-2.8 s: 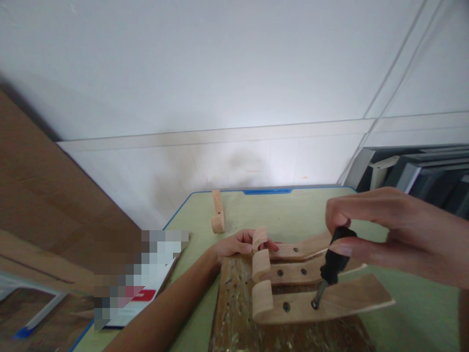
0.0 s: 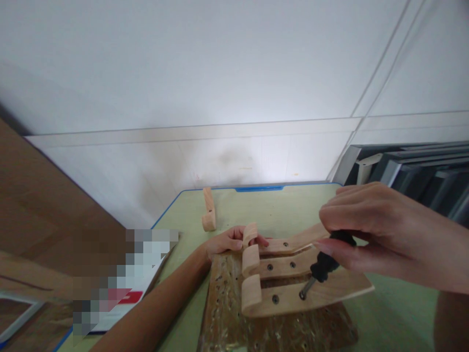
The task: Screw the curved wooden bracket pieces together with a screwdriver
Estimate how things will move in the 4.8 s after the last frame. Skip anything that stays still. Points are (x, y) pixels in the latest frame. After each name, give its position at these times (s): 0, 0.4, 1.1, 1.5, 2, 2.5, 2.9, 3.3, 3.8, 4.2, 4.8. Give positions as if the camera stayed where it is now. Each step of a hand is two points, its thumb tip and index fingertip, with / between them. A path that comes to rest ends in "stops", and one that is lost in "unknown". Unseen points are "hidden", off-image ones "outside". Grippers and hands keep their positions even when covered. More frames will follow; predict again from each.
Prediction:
stubby black screwdriver: (327, 261) (330, 258) (328, 268) (330, 266) (329, 262) (329, 265) (325, 260) (325, 274) (329, 274) (331, 272) (326, 262)
left hand: (245, 249)/(260, 244) (245, 250)/(258, 244) (245, 249)/(263, 244) (247, 250)/(263, 243) (247, 249)/(263, 243) (244, 250)/(259, 243) (245, 249)/(261, 243) (246, 248)/(262, 243) (246, 249)/(261, 242) (247, 249)/(263, 244) (251, 241)/(262, 242)
right hand: (318, 254)/(359, 250) (313, 248)/(365, 243) (362, 257)/(323, 260) (350, 269)/(323, 258) (339, 264)/(340, 261) (319, 249)/(355, 256) (318, 251)/(344, 247) (391, 265)/(343, 283) (361, 260)/(328, 271) (352, 284)/(339, 275) (332, 264)/(353, 256)

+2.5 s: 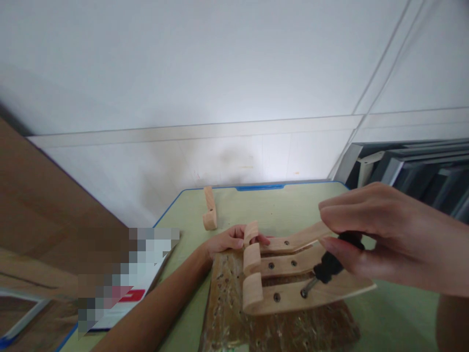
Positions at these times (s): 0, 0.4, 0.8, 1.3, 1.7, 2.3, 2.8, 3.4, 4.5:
stubby black screwdriver: (331, 263) (326, 258) (327, 272) (330, 271) (332, 270) (327, 260) (324, 255) (321, 278) (322, 262)
left hand: (245, 248)/(259, 241) (245, 248)/(261, 241) (246, 247)/(263, 242) (247, 247)/(262, 241) (247, 248)/(263, 242) (251, 239)/(263, 240) (246, 247)/(258, 242) stops
right hand: (320, 247)/(357, 253) (319, 248)/(346, 245) (394, 262)/(345, 281) (363, 258)/(329, 268) (354, 281)/(340, 273) (333, 262)/(355, 254) (311, 240)/(348, 243) (384, 278)/(334, 299) (331, 271)/(314, 256)

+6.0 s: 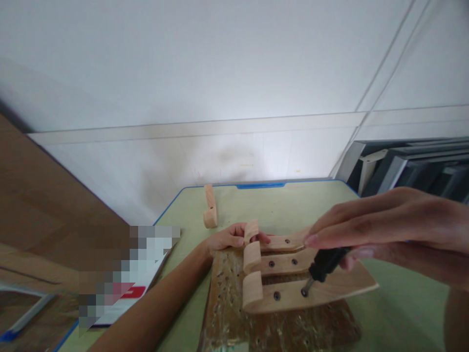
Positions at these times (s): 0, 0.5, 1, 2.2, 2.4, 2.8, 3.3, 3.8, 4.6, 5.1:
stubby black screwdriver: (325, 263) (335, 263) (332, 255) (329, 272) (325, 260) (328, 258) (326, 256) (327, 258) (331, 275) (326, 262)
right hand: (358, 255)/(313, 254) (358, 266)/(326, 255) (345, 261)/(332, 250) (359, 262)/(314, 263) (350, 256)/(312, 247) (338, 262)/(323, 252) (320, 245)/(342, 246) (311, 247)/(359, 248) (363, 272)/(322, 271) (335, 270)/(323, 259)

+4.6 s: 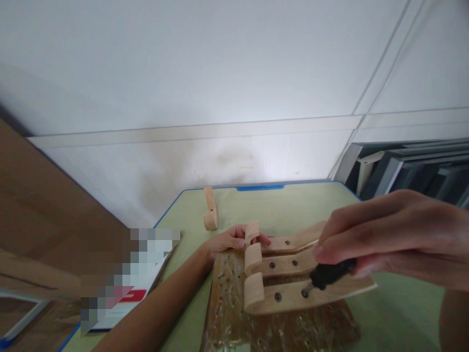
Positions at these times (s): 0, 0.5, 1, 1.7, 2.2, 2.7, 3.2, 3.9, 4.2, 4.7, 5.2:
stubby black screwdriver: (328, 274) (324, 262) (328, 265) (327, 273) (325, 259) (325, 258) (324, 259) (322, 263) (324, 263) (322, 260) (314, 263)
right hand: (358, 271)/(320, 270) (332, 270)/(321, 259) (320, 260)/(358, 256) (370, 271)/(344, 283) (345, 261)/(323, 243) (328, 254)/(336, 254) (325, 259)/(317, 254) (350, 261)/(319, 259) (339, 270)/(323, 263) (315, 253)/(343, 251) (335, 262)/(304, 246)

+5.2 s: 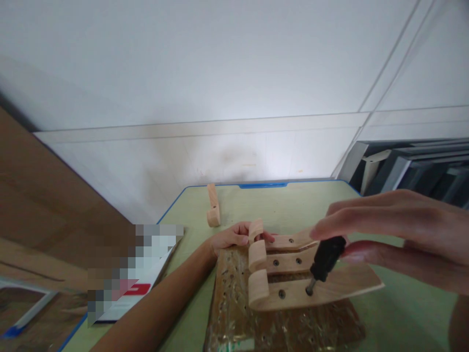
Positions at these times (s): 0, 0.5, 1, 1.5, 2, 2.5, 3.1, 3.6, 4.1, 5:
stubby black screwdriver: (326, 258) (330, 257) (331, 256) (332, 255) (326, 257) (332, 261) (332, 260) (335, 259) (326, 254) (340, 266)

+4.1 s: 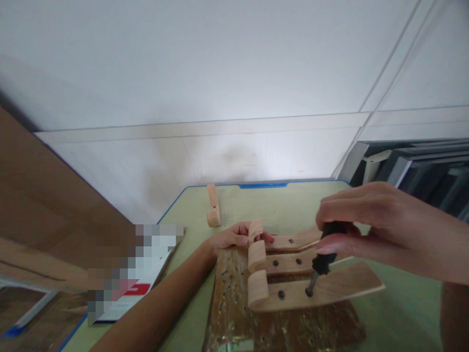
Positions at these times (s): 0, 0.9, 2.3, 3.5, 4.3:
stubby black screwdriver: (326, 254) (340, 267) (345, 273) (334, 266) (334, 263)
right hand: (323, 253)/(340, 248) (357, 295)/(335, 269) (358, 315)/(346, 271) (349, 286)/(329, 262) (348, 276)/(324, 260)

